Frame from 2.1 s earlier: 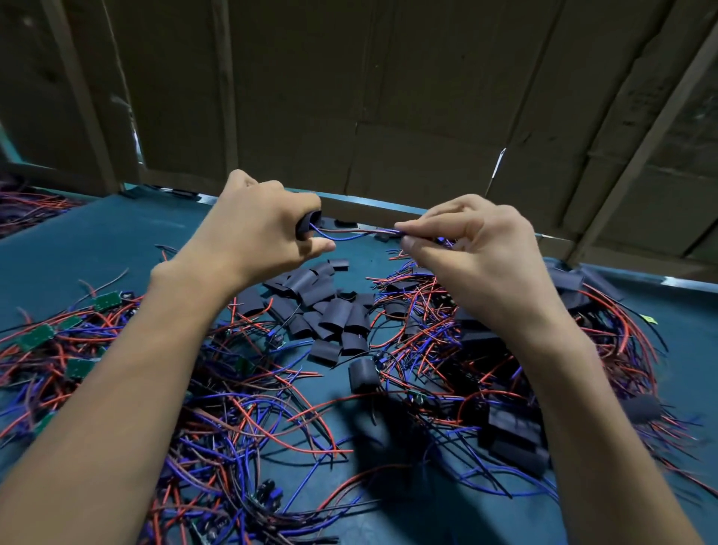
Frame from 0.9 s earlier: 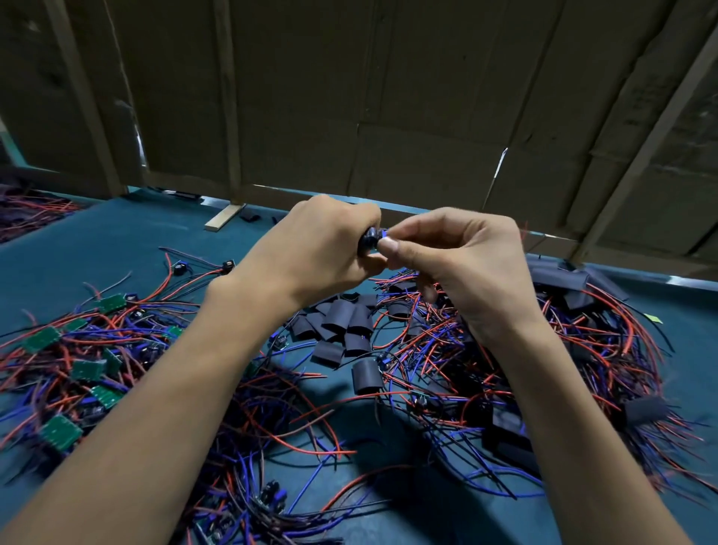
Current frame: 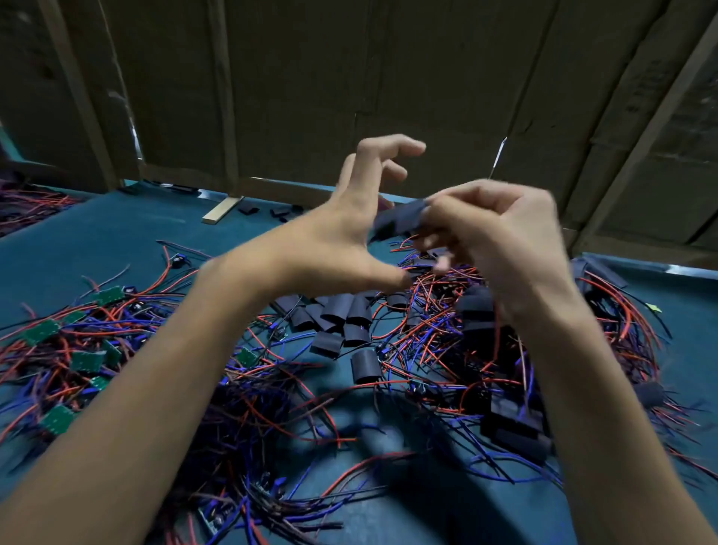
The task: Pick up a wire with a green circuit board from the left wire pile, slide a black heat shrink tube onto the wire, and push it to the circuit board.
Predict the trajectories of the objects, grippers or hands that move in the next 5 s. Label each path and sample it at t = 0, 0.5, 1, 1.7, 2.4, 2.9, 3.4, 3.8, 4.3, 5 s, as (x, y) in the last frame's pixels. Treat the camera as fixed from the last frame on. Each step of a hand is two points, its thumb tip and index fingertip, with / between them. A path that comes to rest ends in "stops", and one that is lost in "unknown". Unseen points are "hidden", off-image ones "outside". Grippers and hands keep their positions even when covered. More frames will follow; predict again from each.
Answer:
black heat shrink tube: (398, 220) (484, 286) stops
green circuit board with wires: (415, 221) (505, 285) stops
black heat shrink tube: (366, 365) (368, 364) (427, 271) (505, 194) (407, 219) (412, 202) (424, 193) (417, 199) (440, 193) (578, 268)
green circuit board with wires: hidden hidden hidden (363, 217) (378, 195) (392, 183) (401, 180) (397, 186) (433, 186) (570, 270)
left hand: (409, 274)/(417, 155) (328, 326)/(330, 313) (353, 338)/(364, 307) (361, 232)/(378, 220) (374, 191)/(384, 183) (389, 191)/(386, 176) (387, 194)/(389, 173) (385, 199)/(385, 183) (433, 231)/(447, 205) (244, 313)/(233, 308)
right hand: (419, 217)/(421, 217) (364, 347)/(371, 336) (422, 256)/(434, 261) (516, 183)/(494, 156) (415, 218)/(391, 201) (427, 204)/(429, 159) (443, 186)/(421, 173) (438, 194)/(422, 183) (442, 191)/(434, 189) (582, 175)/(577, 179)

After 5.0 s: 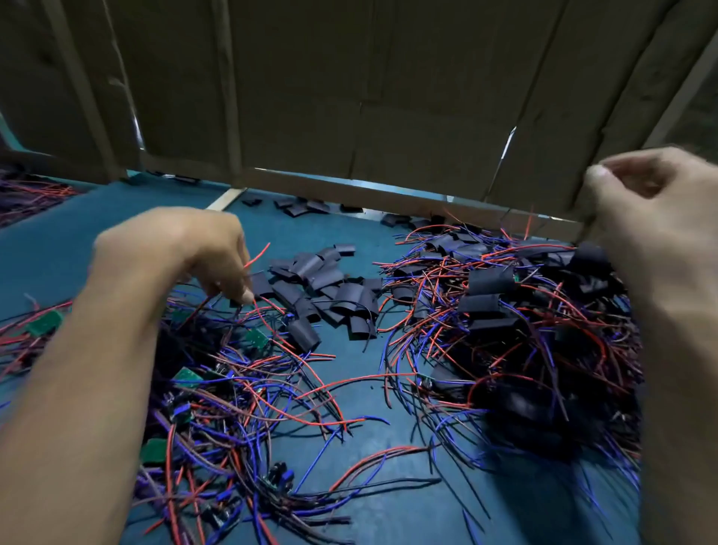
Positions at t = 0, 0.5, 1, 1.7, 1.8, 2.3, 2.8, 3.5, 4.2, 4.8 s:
green circuit board with wires: (239, 299) (320, 162) (396, 189) (398, 220) (399, 230) (475, 240) (493, 211) (431, 221) (382, 229) (468, 215)
black heat shrink tube: hidden hidden hidden hidden hidden hidden (357, 243) (366, 241) (376, 238) (457, 220)
left hand: (248, 306)/(238, 300) (331, 144)/(321, 149) (389, 165)/(384, 167) (397, 192)/(403, 163) (394, 187)/(397, 162) (358, 335)/(358, 313) (359, 262)/(391, 242) (377, 230)/(395, 204) (390, 241)/(393, 200) (364, 239)/(385, 193)
right hand: (601, 164)/(594, 169) (388, 188)/(385, 181) (398, 206)/(424, 194) (403, 244)/(421, 240) (405, 260)/(423, 241) (456, 213)/(434, 208) (475, 190)/(484, 205) (377, 237)/(370, 229) (389, 225)/(388, 229) (370, 236)/(358, 238)

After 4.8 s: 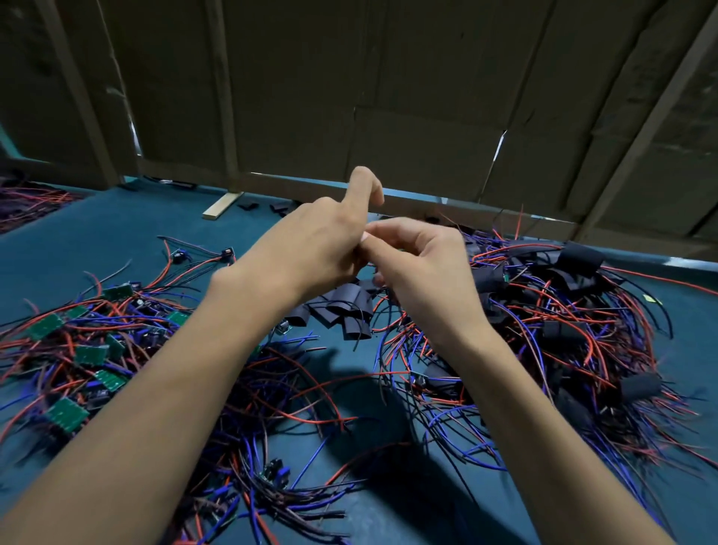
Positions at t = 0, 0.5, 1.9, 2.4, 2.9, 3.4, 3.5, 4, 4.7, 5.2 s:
green circuit board with wires: (456, 215) (536, 201) hidden hidden hidden hidden hidden hidden hidden hidden
black heat shrink tube: (445, 221) (526, 201) (544, 272) stops
black heat shrink tube: hidden hidden hidden (322, 274) (338, 225) (350, 224) (356, 237) (368, 233) (371, 247) (373, 256)
green circuit board with wires: hidden hidden (398, 407) (394, 399) (435, 236) (470, 203) (470, 210) (465, 214) (418, 262) (383, 251)
left hand: (356, 240)/(376, 196) (326, 296)/(329, 254) (331, 328)/(334, 306) (324, 297)/(340, 284) (347, 216)/(351, 215) (368, 245)/(378, 225) (391, 250)/(376, 249) (423, 257)/(376, 261) (364, 219)/(333, 237) (408, 275)/(380, 243)
right hand: (361, 237)/(350, 240) (543, 187)/(537, 183) (348, 409)/(355, 379) (374, 395)/(375, 390) (436, 179)/(411, 226) (455, 191)/(458, 201) (458, 203)/(458, 218) (448, 206)/(454, 216) (397, 267)/(411, 263) (395, 248)/(399, 238)

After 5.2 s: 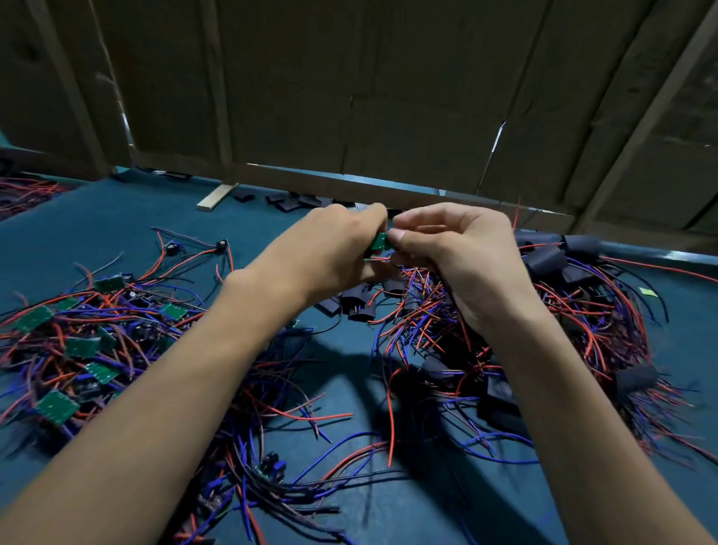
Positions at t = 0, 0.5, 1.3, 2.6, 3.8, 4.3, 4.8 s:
black heat shrink tube: (369, 247) (374, 267) (391, 257) (507, 251) stops
green circuit board with wires: (379, 242) (382, 268) (407, 252) (527, 250) stops
black heat shrink tube: hidden hidden hidden (375, 300) (404, 253) (432, 220) (404, 237)
green circuit board with wires: (286, 322) (286, 322) (286, 322) (286, 322) (289, 343) (279, 309) (318, 248)
left hand: (405, 266)/(376, 234) (399, 269)/(394, 222) (388, 271)/(415, 161) (287, 333)/(278, 311) (295, 343)/(287, 327) (273, 294)/(277, 306) (319, 249)/(317, 244)
right hand: (392, 239)/(396, 229) (386, 271)/(386, 262) (407, 237)/(417, 224) (351, 300)/(390, 314) (396, 245)/(385, 245) (385, 245)/(399, 233) (377, 245)/(387, 254)

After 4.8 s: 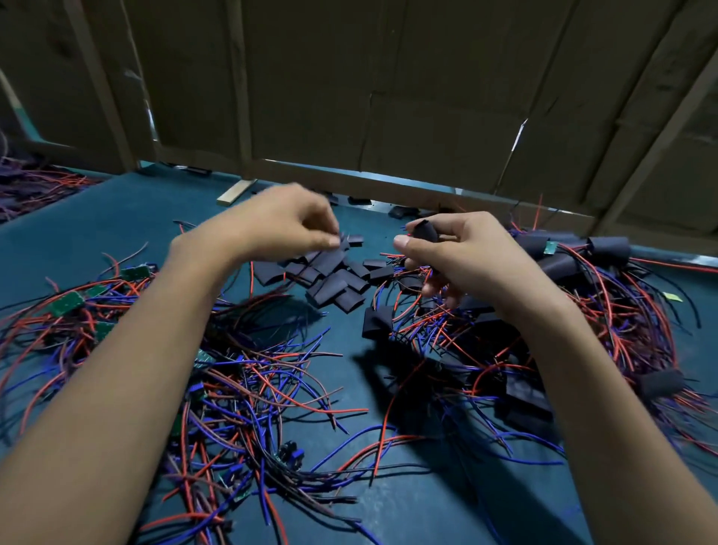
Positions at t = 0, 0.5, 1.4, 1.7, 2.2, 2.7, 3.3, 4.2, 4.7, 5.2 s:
black heat shrink tube: (425, 233) (446, 210) (454, 216) (458, 221) (575, 239) (605, 242) stops
green circuit board with wires: (340, 242) (408, 208) (433, 207) (447, 221) (570, 243) hidden hidden hidden hidden hidden
black heat shrink tube: (377, 323) (377, 323) (377, 323) (377, 323) (377, 323) (384, 292) (394, 252) (417, 213) (465, 198) (443, 215)
green circuit board with wires: hidden hidden hidden hidden hidden hidden hidden (396, 230) (405, 239) (422, 245)
left hand: (339, 243)/(336, 239) (395, 221)/(404, 206) (422, 216)/(417, 201) (419, 234)/(456, 227) (319, 287)/(304, 273) (340, 312)/(341, 272) (321, 351)/(304, 340) (406, 191)/(410, 230) (366, 239)/(405, 263) (417, 257)/(433, 265)
right hand: (397, 240)/(407, 249) (422, 238)/(441, 227) (429, 233)/(435, 224) (431, 241)/(434, 235) (543, 261)/(566, 252) (408, 324)/(361, 312) (391, 265)/(399, 254) (423, 215)/(392, 218) (473, 184)/(450, 191) (446, 207)/(432, 209)

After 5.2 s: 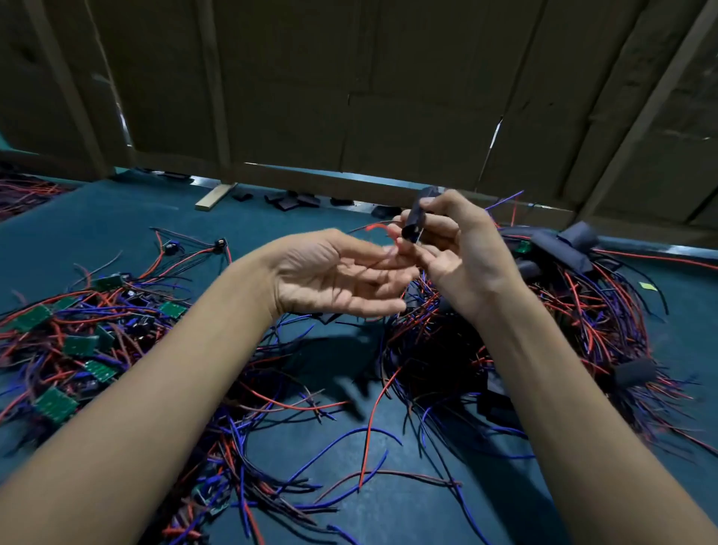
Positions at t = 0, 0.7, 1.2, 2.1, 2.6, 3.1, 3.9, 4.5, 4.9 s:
black heat shrink tube: (418, 215) (409, 215) (374, 243) (360, 259) (383, 259) (380, 243) (386, 221) hidden hidden
green circuit board with wires: (398, 245) (343, 214) (373, 197) (305, 149) (374, 174) (361, 203) (375, 202) hidden hidden
left hand: (394, 258)/(411, 264) (347, 226)/(382, 236) (365, 215)/(376, 239) (322, 166)/(346, 188) (349, 164)/(405, 206) (360, 183)/(368, 182) (379, 182)/(381, 201) (318, 304)/(311, 289) (273, 162)/(294, 175)
right hand: (421, 206)/(409, 208) (407, 211)/(396, 221) (376, 251)/(364, 245) (361, 263)/(359, 276) (383, 258)/(385, 265) (376, 250)/(377, 244) (384, 220)/(378, 227) (528, 214)/(547, 199) (266, 379)/(273, 364)

